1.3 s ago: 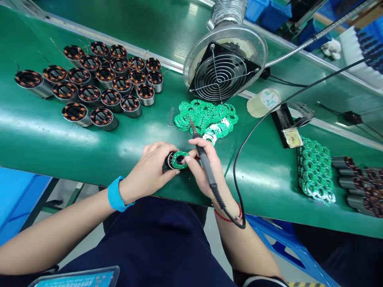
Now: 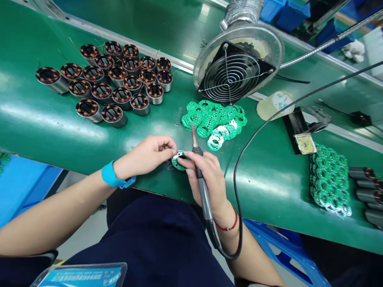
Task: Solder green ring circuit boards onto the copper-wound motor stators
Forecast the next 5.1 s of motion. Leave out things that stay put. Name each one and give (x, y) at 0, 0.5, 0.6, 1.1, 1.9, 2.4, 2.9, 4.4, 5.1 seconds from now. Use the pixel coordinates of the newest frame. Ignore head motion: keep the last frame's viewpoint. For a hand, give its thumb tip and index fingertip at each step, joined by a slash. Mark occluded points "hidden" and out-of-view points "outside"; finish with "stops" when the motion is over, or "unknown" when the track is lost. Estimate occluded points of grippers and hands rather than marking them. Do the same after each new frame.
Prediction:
soldering iron: (202, 185) (229, 201) (229, 201) (197, 171) (203, 181) (234, 197) (232, 198) (210, 185) (230, 183)
right hand: (189, 168)/(184, 152) (208, 185)/(200, 173) (207, 185)/(201, 171) (183, 166)/(177, 147) (189, 166)/(183, 151) (211, 182)/(201, 172) (210, 183)/(199, 175) (192, 169)/(188, 153) (211, 172)/(210, 154)

